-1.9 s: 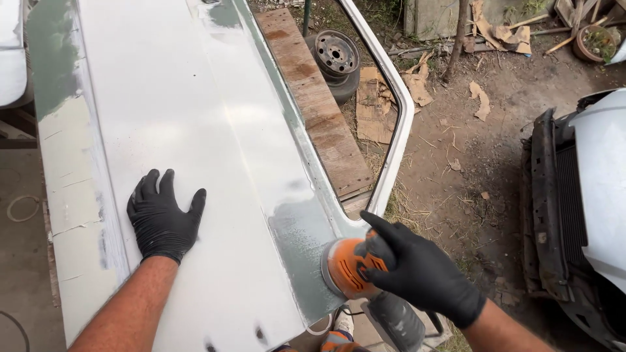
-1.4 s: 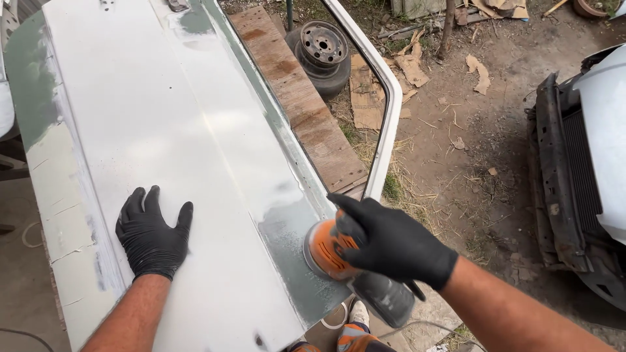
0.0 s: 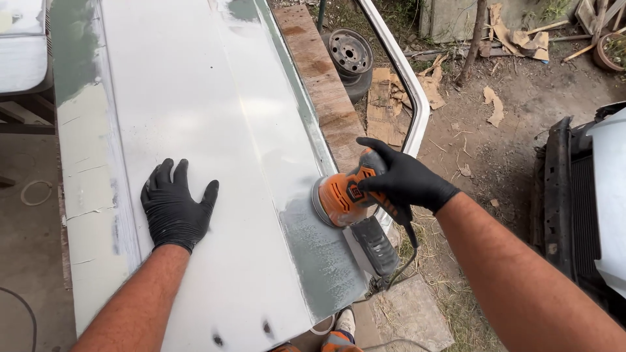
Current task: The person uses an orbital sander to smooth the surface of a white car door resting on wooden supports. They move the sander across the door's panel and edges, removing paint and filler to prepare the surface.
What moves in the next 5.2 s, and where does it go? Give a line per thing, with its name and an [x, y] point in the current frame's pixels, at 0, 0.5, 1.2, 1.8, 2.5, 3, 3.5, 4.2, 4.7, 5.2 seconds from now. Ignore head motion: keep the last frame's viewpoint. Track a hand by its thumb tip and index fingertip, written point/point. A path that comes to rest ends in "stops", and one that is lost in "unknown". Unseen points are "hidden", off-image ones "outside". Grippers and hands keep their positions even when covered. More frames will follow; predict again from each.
orange and black orbital sander: [354, 196] [390, 292] [382, 282] [362, 216] [354, 197] [364, 244] [383, 270] [365, 232] [361, 220] [397, 294]
right hand: [355, 187]/[357, 143] [402, 300]/[398, 238] [394, 292]/[385, 225] [363, 217]/[360, 166] [358, 191]/[356, 147] [368, 249]/[360, 190] [396, 276]/[390, 220] [375, 232]/[369, 184] [367, 220]/[362, 172] [410, 302]/[404, 241]

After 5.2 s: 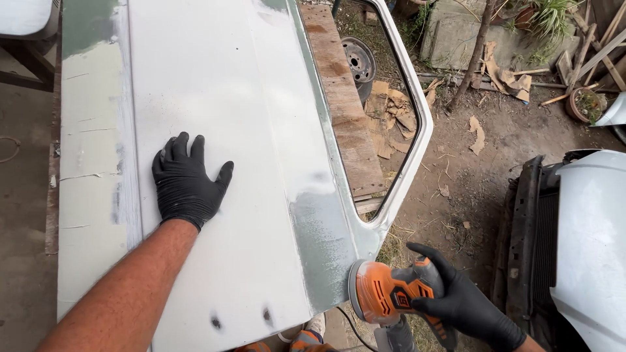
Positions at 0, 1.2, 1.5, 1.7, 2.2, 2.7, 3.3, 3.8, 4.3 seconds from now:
orange and black orbital sander: [395, 294] [372, 207] [392, 292] [381, 249] [388, 269] [370, 211] [391, 288] [393, 257] [382, 223]
right hand: [408, 303]/[406, 245] [387, 202]/[383, 167] [410, 300]/[402, 246] [396, 251]/[393, 205] [407, 273]/[398, 225] [386, 207]/[380, 170] [398, 315]/[415, 268] [413, 250]/[405, 223] [400, 211]/[393, 192]

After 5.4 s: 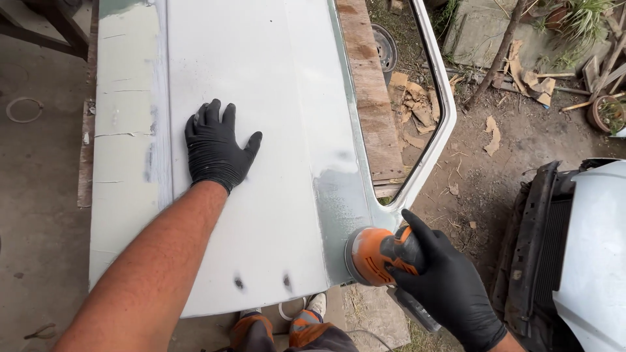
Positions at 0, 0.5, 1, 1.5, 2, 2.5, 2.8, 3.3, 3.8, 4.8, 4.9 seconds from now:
orange and black orbital sander: [384, 257] [374, 272] [376, 258] [363, 273] [364, 273] [377, 272] [371, 278] [381, 258] [372, 267] [375, 227] [363, 243]
right hand: [395, 274]/[407, 214] [388, 312]/[395, 235] [392, 278]/[395, 220] [382, 302]/[379, 239] [383, 305]/[381, 236] [394, 306]/[401, 236] [386, 314]/[393, 241] [391, 278]/[403, 212] [378, 279]/[387, 235] [379, 228]/[392, 187] [368, 248]/[375, 203]

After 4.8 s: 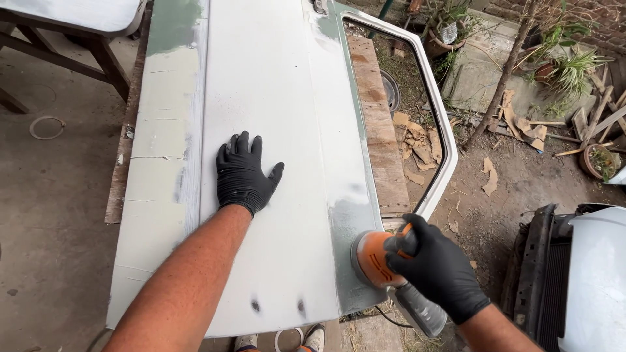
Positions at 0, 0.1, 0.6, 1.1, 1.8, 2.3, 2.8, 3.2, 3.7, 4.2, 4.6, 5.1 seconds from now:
orange and black orbital sander: [387, 258] [376, 273] [382, 247] [370, 243] [362, 211] [369, 266] [365, 228] [366, 216] [389, 243] [375, 290] [384, 288] [377, 306]
right hand: [391, 259]/[403, 221] [381, 278]/[388, 235] [387, 246]/[397, 209] [371, 238]/[379, 206] [357, 204]/[372, 169] [372, 276]/[380, 229] [362, 228]/[377, 187] [360, 211]/[375, 172] [390, 243]/[401, 200] [382, 306]/[390, 253] [389, 304]/[398, 250] [388, 332]/[393, 271]

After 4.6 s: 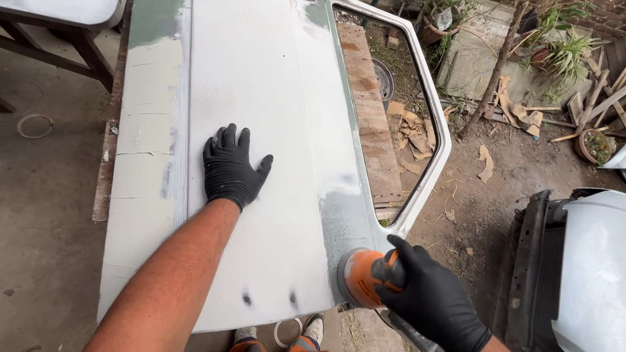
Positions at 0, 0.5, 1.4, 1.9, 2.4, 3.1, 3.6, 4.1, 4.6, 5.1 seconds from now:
orange and black orbital sander: [376, 278] [369, 295] [383, 301] [374, 312] [392, 299] [391, 302] [390, 301] [374, 312] [385, 298] [393, 253]
right hand: [381, 294]/[389, 239] [380, 320]/[384, 261] [397, 333]/[403, 269] [385, 336]/[393, 289] [407, 336]/[413, 268] [401, 339]/[411, 271] [400, 326]/[410, 268] [387, 323]/[394, 290] [403, 330]/[404, 266] [404, 269]/[405, 210]

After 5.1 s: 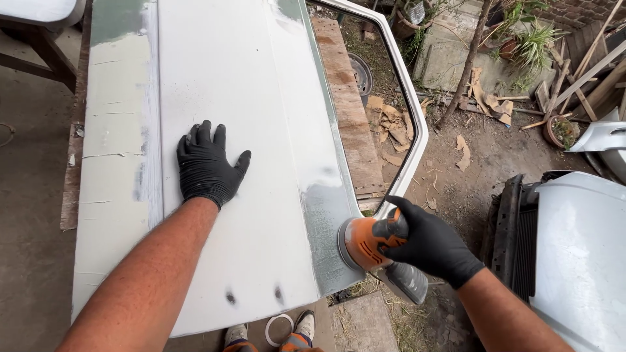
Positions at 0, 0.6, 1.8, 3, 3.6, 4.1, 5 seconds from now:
orange and black orbital sander: [376, 242] [362, 290] [353, 291] [341, 244] [341, 247] [339, 240] [336, 231]
right hand: [387, 256]/[385, 199] [379, 320]/[372, 256] [380, 316]/[358, 258] [356, 252]/[344, 208] [356, 250]/[342, 209] [351, 243]/[340, 203] [344, 233]/[337, 175]

